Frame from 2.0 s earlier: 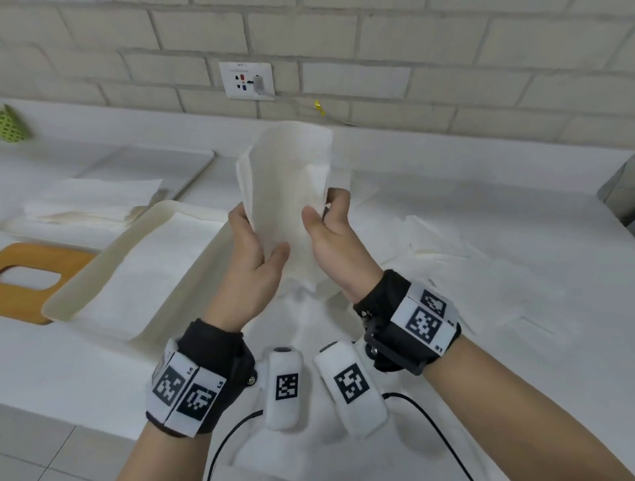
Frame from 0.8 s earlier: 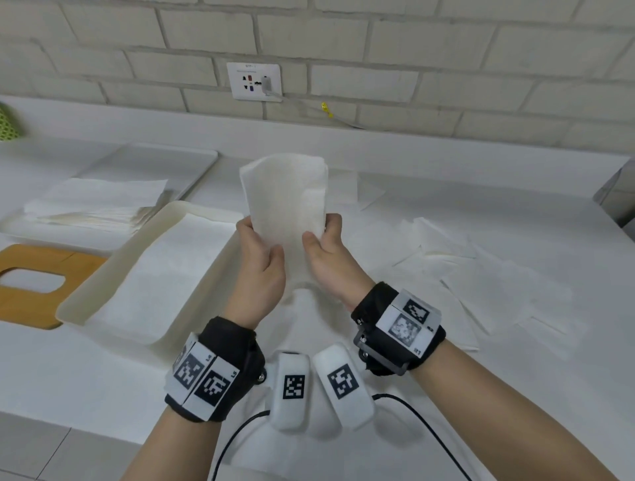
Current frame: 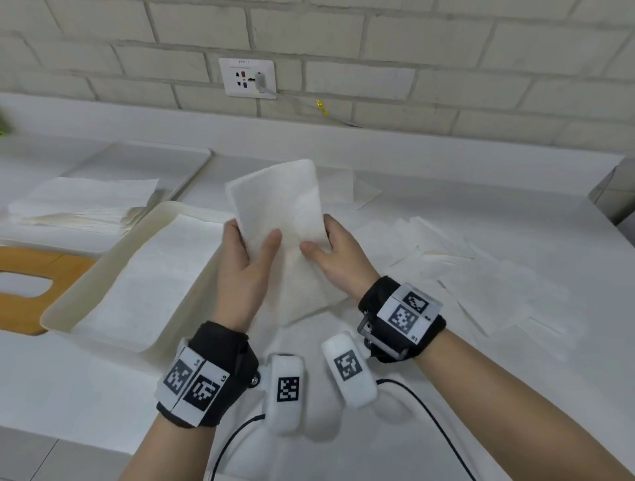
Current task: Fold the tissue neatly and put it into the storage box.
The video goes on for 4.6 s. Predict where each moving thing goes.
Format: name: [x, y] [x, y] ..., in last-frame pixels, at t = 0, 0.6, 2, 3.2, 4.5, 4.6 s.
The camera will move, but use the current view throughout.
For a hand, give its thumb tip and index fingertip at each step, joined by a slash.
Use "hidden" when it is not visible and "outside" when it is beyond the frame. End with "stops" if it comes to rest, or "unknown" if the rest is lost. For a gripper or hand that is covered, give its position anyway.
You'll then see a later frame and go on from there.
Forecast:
white folded tissue stack: [283, 236] [284, 277] [237, 234] [171, 260] [171, 268] [171, 268]
left hand: [275, 227]/[259, 218] [265, 284]/[263, 266] [220, 285]/[176, 185] [175, 310]/[195, 277] [279, 270]/[280, 261] [308, 271]/[310, 266]
right hand: [300, 238]/[301, 226] [329, 261]/[315, 255] [280, 179]/[284, 161] [200, 235]/[204, 240] [329, 265]/[340, 258] [357, 302]/[372, 281]

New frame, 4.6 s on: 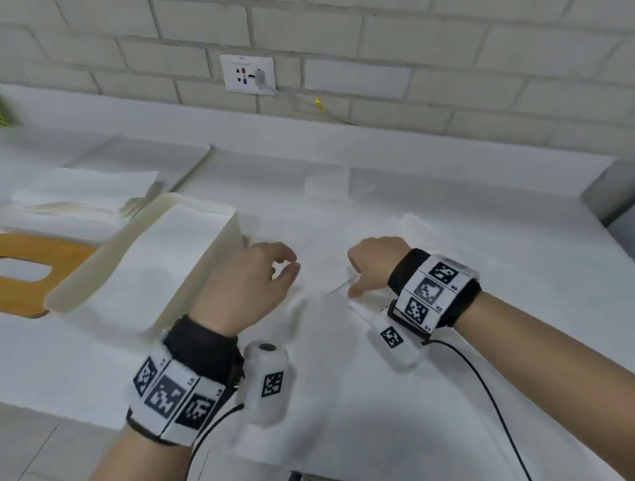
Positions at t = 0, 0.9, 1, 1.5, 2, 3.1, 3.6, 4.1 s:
white tissue bundle: hidden [411, 293] [415, 292] [394, 265] [374, 224] [284, 227] [296, 235] [350, 224]
white tissue sheet: hidden hidden hidden hidden hidden [325, 242] [371, 185] [350, 224]
left hand: [298, 258]/[300, 255] [402, 293]/[396, 260] [410, 283]/[405, 271] [385, 252]/[396, 243] [368, 234]/[372, 233] [280, 240]/[289, 218] [284, 224]/[256, 164] [323, 205]/[334, 233]
right hand: [347, 293]/[363, 273] [390, 264]/[397, 266] [394, 253]/[403, 255] [395, 237]/[398, 226] [396, 196]/[391, 183] [342, 235]/[334, 232] [386, 156]/[377, 151] [376, 176]/[363, 190]

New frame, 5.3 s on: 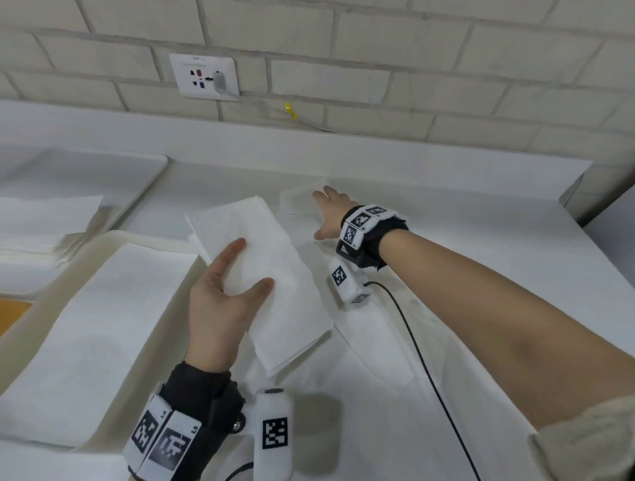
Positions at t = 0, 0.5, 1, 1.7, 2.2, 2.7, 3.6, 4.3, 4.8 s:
white tissue bundle: [266, 278] [264, 290] [267, 294] [304, 342] [297, 260] [323, 298] [319, 311] [300, 306] [288, 268]
small folded white tissue: [306, 199] [298, 216] [293, 216] [384, 321] hidden [387, 375] hidden hidden hidden
left hand: [270, 278]/[245, 239] [265, 284]/[243, 247] [268, 290]/[245, 252] [296, 268]/[313, 263] [301, 275]/[321, 254] [313, 290]/[325, 277] [269, 270]/[302, 297] [303, 293]/[245, 210] [262, 286]/[250, 257]
right hand: [317, 235]/[315, 193] [313, 232]/[319, 221] [322, 220]/[314, 215] [337, 224]/[333, 254] [354, 213]/[351, 225] [347, 235]/[364, 219] [341, 260]/[332, 248] [323, 249]/[319, 241] [308, 261]/[309, 250]

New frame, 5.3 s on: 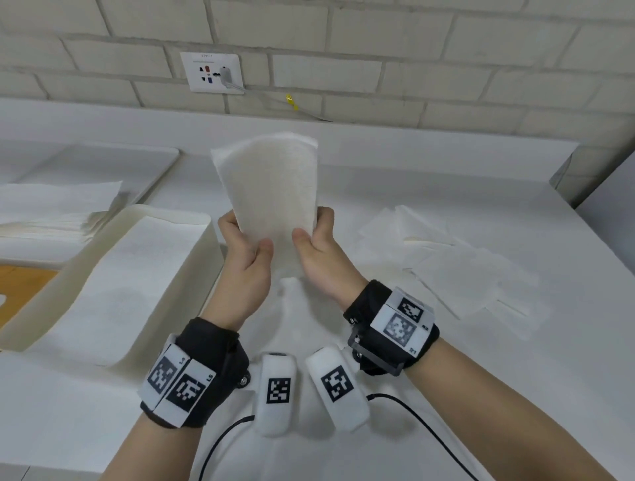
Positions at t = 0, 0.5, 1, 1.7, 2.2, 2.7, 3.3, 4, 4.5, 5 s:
white tissue bundle: [273, 198] [279, 220] [261, 245] [255, 254] [275, 236] [242, 258] [138, 279] [136, 275] [138, 269] [138, 269]
left hand: [263, 239]/[253, 217] [270, 250]/[259, 231] [240, 260]/[227, 235] [236, 279]/[241, 250] [257, 258]/[240, 251] [222, 303]/[205, 216] [95, 342]/[95, 304] [127, 304]/[147, 279] [261, 261]/[265, 255] [359, 301]/[342, 279]
right hand: [297, 226]/[301, 217] [291, 247]/[296, 233] [295, 214]/[287, 212] [295, 227]/[281, 220] [293, 205]/[293, 203] [273, 203]/[266, 168] [191, 224]/[168, 235] [183, 238]/[170, 244] [322, 269]/[327, 262] [365, 329]/[378, 298]

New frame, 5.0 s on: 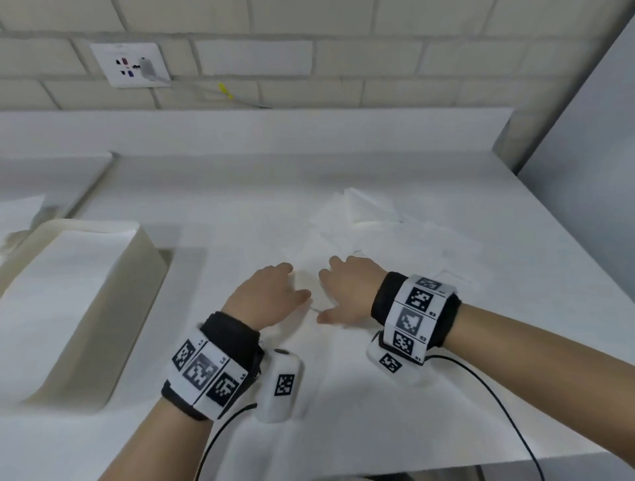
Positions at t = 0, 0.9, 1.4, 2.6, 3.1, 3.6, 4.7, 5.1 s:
white tissue sheets: [310, 303] [326, 228] [286, 230] [263, 243] [302, 285] [310, 287] [317, 249] [247, 245]
white tissue sheet: hidden hidden [355, 284] [348, 210] [321, 212] [357, 160] [320, 249] hidden
left hand: [306, 290]/[291, 270] [310, 216]/[309, 230] [277, 244]/[276, 258] [253, 209]/[259, 195] [289, 210]/[307, 226] [304, 237]/[315, 218] [279, 207]/[299, 227] [206, 220]/[171, 181]
right hand: [316, 317]/[329, 284] [349, 216]/[345, 210] [335, 259]/[335, 245] [349, 193]/[365, 185] [339, 212]/[341, 221] [388, 154]/[377, 168] [327, 232]/[317, 216] [319, 282]/[322, 272]

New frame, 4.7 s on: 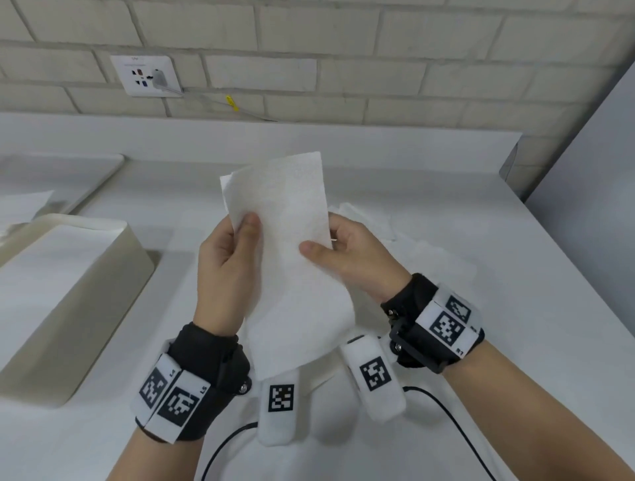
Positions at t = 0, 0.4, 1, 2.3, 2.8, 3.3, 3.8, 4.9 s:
white tissue sheets: [288, 260] [220, 251] [187, 253] [254, 242] [316, 296] [335, 299] [352, 281] [303, 271]
white tissue sheet: [309, 358] [309, 358] [282, 335] [351, 232] [356, 234] [385, 240] [381, 278] hidden
left hand: [251, 216]/[268, 237] [182, 223]/[148, 183] [161, 241]/[163, 218] [244, 208]/[267, 204] [334, 268]/[335, 251] [337, 277]/[324, 229] [335, 250]/[342, 253] [272, 252]/[296, 229]
right hand: [300, 243]/[293, 227] [295, 294]/[301, 285] [290, 310]/[291, 301] [349, 203]/[368, 213] [326, 216]/[337, 220] [345, 206]/[360, 199] [370, 191]/[378, 174] [390, 204]/[388, 208]

